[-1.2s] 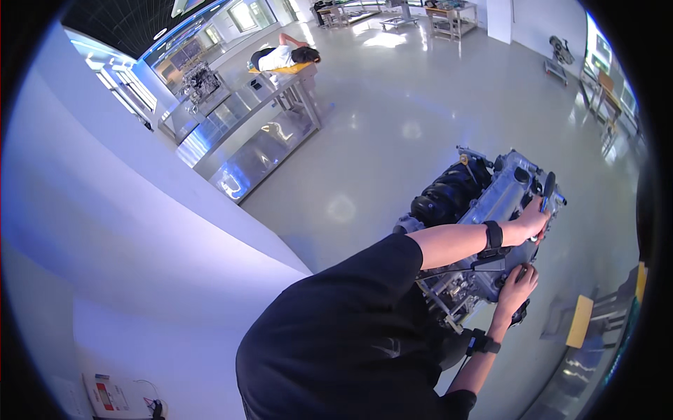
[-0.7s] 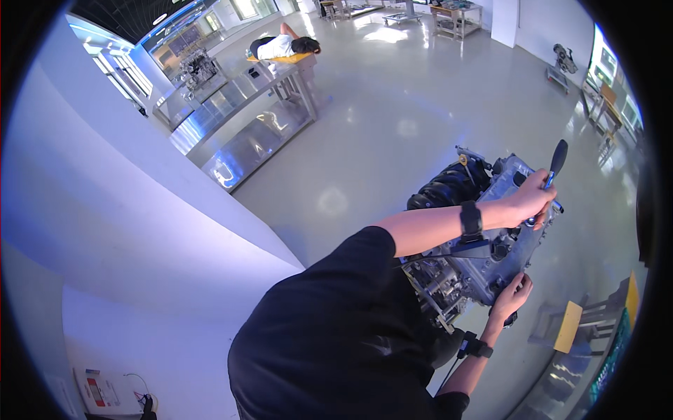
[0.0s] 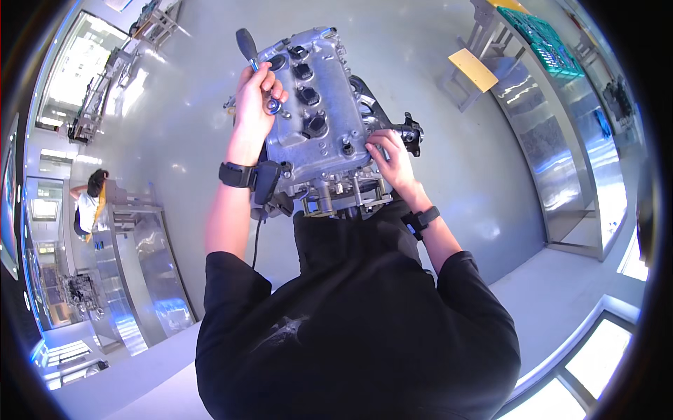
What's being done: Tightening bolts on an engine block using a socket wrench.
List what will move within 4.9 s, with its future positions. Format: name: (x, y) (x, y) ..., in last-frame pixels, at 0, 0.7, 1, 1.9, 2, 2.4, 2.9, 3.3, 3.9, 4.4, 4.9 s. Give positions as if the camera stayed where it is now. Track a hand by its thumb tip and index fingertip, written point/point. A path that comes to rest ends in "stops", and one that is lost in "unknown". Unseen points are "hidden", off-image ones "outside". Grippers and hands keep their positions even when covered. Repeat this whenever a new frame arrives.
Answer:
ratchet socket wrench with black handle: (256, 68) (252, 61) (286, 36) (315, 14) (306, 9) (272, 20) (278, 23) (283, 28) (330, 28) (295, 47) (255, 52)
left hand: (264, 65)/(269, 67) (253, 48)/(258, 57) (302, 28)/(296, 34) (321, 8)/(323, 15) (310, 4)/(312, 13) (275, 12)/(279, 21) (281, 18)/(284, 25) (285, 21)/(286, 28) (329, 33)/(323, 32) (316, 53)/(311, 54) (263, 58)/(257, 66)
right hand: (369, 147)/(372, 140) (376, 122)/(375, 118) (379, 78)/(376, 75) (348, 68)/(342, 58) (345, 67)/(340, 60) (339, 65)/(340, 63) (337, 60)/(338, 53) (307, 57)/(300, 52) (295, 59)/(293, 53) stops

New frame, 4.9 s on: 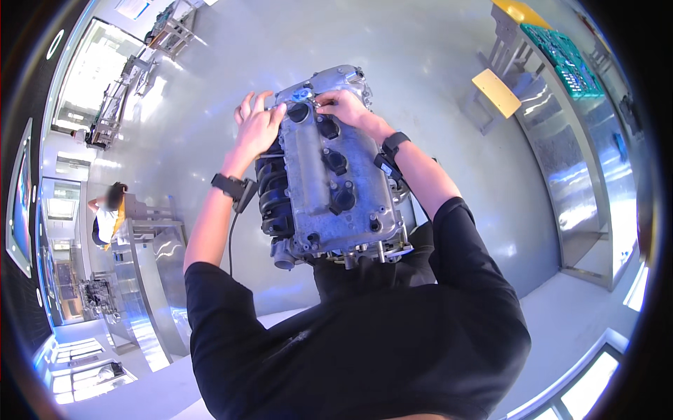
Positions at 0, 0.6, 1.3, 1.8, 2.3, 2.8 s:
ratchet socket wrench with black handle: (276, 100) (335, 68) (284, 88) (364, 98) (283, 102) (335, 68)
left hand: (285, 111)/(279, 115) (326, 86)/(325, 82) (285, 96)/(281, 101) (332, 97)/(348, 89) (283, 128)/(292, 128) (329, 62)/(326, 72)
right hand: (318, 112)/(316, 102) (320, 110)/(319, 105) (316, 114)/(308, 102) (332, 113)/(323, 105) stops

